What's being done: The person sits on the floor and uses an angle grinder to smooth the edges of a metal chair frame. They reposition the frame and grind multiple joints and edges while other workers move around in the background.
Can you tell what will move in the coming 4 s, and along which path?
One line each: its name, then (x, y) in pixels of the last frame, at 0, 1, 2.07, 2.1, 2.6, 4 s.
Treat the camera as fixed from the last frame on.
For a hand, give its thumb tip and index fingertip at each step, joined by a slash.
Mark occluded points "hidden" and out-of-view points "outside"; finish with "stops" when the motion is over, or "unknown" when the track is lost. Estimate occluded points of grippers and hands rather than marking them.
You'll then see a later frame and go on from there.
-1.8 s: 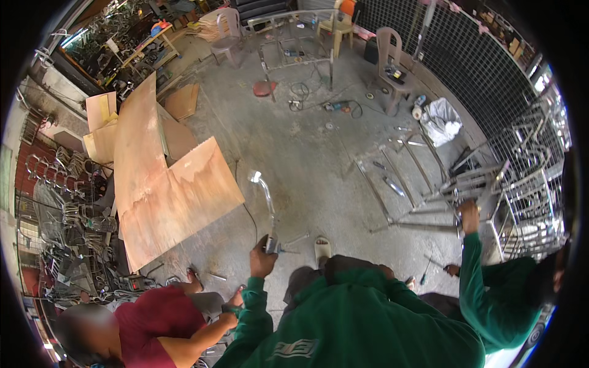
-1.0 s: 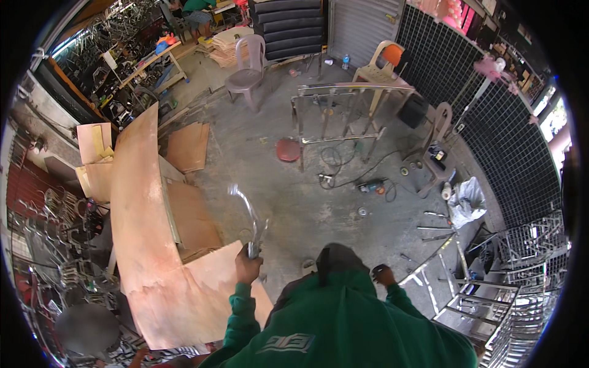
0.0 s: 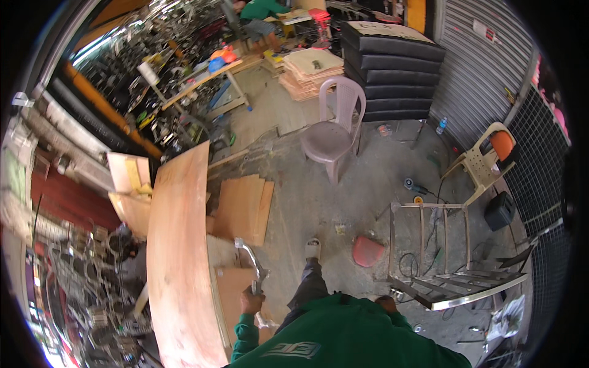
silver locking C-clamp pliers: (255, 266) (354, 126) (463, 124) (465, 125) (507, 167) (497, 243)
left hand: (262, 297)/(259, 290) (333, 130)/(340, 126) (446, 111)/(448, 112) (450, 112)/(453, 114) (497, 146)/(501, 149) (505, 229)/(505, 241)
right hand: (374, 303)/(375, 304) (358, 243)/(359, 250) (387, 175)/(382, 183) (388, 172)/(382, 180) (425, 207)/(421, 209) (477, 179)/(471, 180)

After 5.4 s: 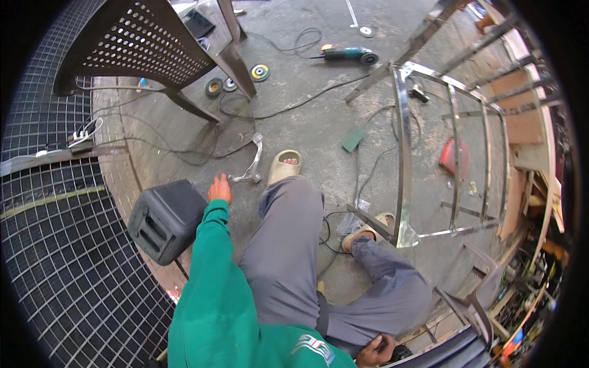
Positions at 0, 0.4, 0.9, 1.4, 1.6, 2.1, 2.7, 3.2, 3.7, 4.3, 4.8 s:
left hand: (225, 190)/(223, 176) (231, 186)/(232, 176) (231, 182)/(226, 169) (247, 213)/(235, 201) (266, 288)/(243, 267) (263, 294)/(251, 281) (248, 295)/(244, 287) (249, 292)/(242, 283) (257, 289)/(246, 271) (260, 283)/(252, 263) (262, 285)/(253, 265)
right hand: (378, 337)/(381, 336) (377, 339)/(380, 338) (374, 346)/(377, 345) (369, 343)/(373, 341) (378, 355)/(381, 353) (357, 349)/(380, 351) (353, 347)/(370, 346) (342, 337)/(366, 334) (359, 326)/(378, 323) (361, 327)/(377, 325) (341, 349)/(356, 350)

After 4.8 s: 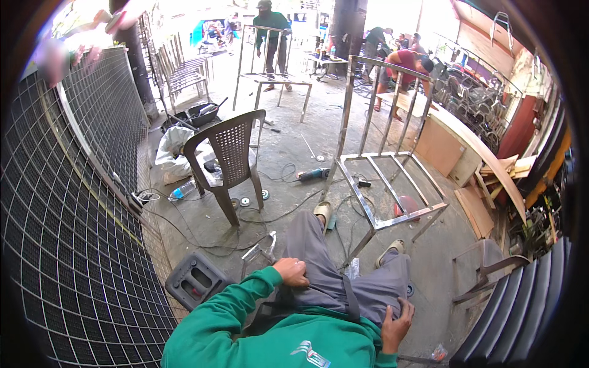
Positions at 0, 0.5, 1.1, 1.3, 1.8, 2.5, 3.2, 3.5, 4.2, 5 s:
left hand: (307, 281)/(297, 274) (307, 282)/(298, 274) (308, 281)/(300, 274) (308, 282)/(299, 274) (306, 281)/(295, 274) (303, 281)/(293, 274) (302, 283)/(292, 275) (302, 282)/(291, 275) (303, 283)/(291, 277) (295, 279)/(285, 272)
right hand: (390, 309)/(401, 300) (349, 343)/(348, 337) (345, 345)/(341, 339) (345, 342)/(344, 339) (342, 343)/(340, 337) (334, 344)/(327, 338) (335, 344)/(327, 337) (334, 344)/(327, 336) (339, 340)/(331, 333) (382, 323)/(391, 316)

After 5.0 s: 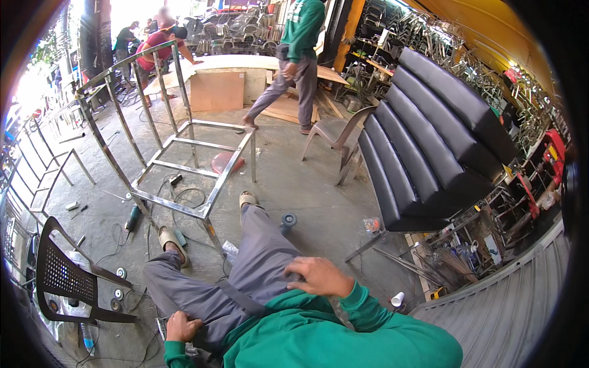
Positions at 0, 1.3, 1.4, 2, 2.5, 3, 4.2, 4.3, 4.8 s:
teal angle grinder with sanding disc: (287, 224) (287, 224) (287, 224) (287, 224) (287, 224) (281, 227) (246, 187) (250, 201) (252, 209)
left hand: (199, 322)/(189, 325) (208, 344)/(199, 343) (211, 338)/(201, 339) (241, 283)/(235, 280) (230, 280)/(225, 280) (231, 269)/(225, 268) (262, 238)/(239, 225) (263, 246)/(242, 234) (255, 268)/(254, 262)
right hand: (289, 288)/(289, 274) (299, 300)/(306, 295) (294, 300)/(299, 293) (258, 201)/(268, 206) (265, 235)/(283, 245) (273, 246)/(286, 254) (241, 211)/(251, 193) (243, 222)/(253, 205) (250, 229)/(243, 222)

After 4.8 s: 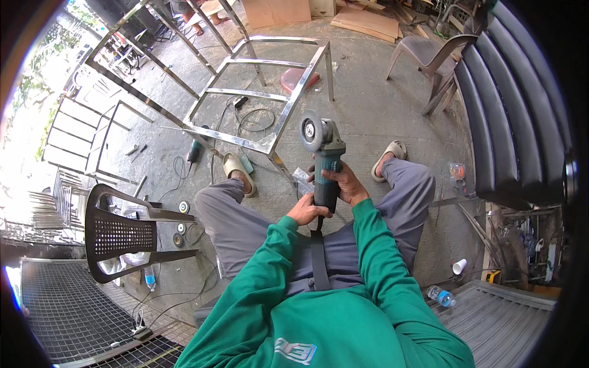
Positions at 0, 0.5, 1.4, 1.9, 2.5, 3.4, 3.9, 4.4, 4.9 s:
teal angle grinder with sanding disc: (327, 166) (326, 181) (321, 167) (313, 170) (310, 169) (308, 170) (310, 169) (311, 167) (313, 165)
left hand: (326, 215)/(325, 205) (319, 223)/(317, 206) (307, 216)/(297, 203) (307, 220)/(296, 204) (303, 219)/(293, 203) (301, 221)/(297, 211) (302, 220)/(301, 212) (305, 216)/(303, 208) (307, 215)/(305, 207)
right hand: (324, 174)/(316, 161) (320, 171)/(315, 165) (293, 181)/(298, 177) (286, 193)/(294, 187) (284, 192)/(292, 186) (286, 193)/(296, 186) (286, 193)/(297, 186) (287, 193)/(299, 183) (288, 192)/(300, 181)

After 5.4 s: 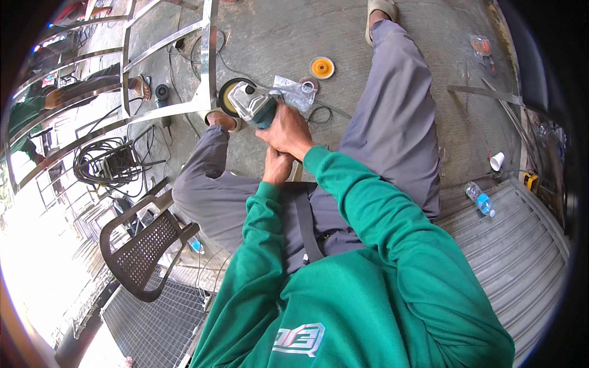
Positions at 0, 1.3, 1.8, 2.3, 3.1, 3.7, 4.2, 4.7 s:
teal angle grinder with sanding disc: (261, 111) (260, 108) (261, 113) (261, 112) (285, 89) (276, 90) (262, 83) (256, 84)
left hand: (295, 147)/(291, 135) (295, 149)/(290, 135) (295, 151)/(293, 139) (293, 150)/(293, 138) (318, 136)/(308, 117) (328, 105)/(314, 102) (321, 85)/(302, 88) (315, 80)/(297, 89)
right hand: (259, 132)/(274, 108) (258, 129)/(274, 107) (259, 133)/(273, 111) (261, 133)/(273, 110) (275, 106)/(289, 98) (283, 102)/(292, 95) (271, 93)/(282, 91) (268, 94)/(276, 91)

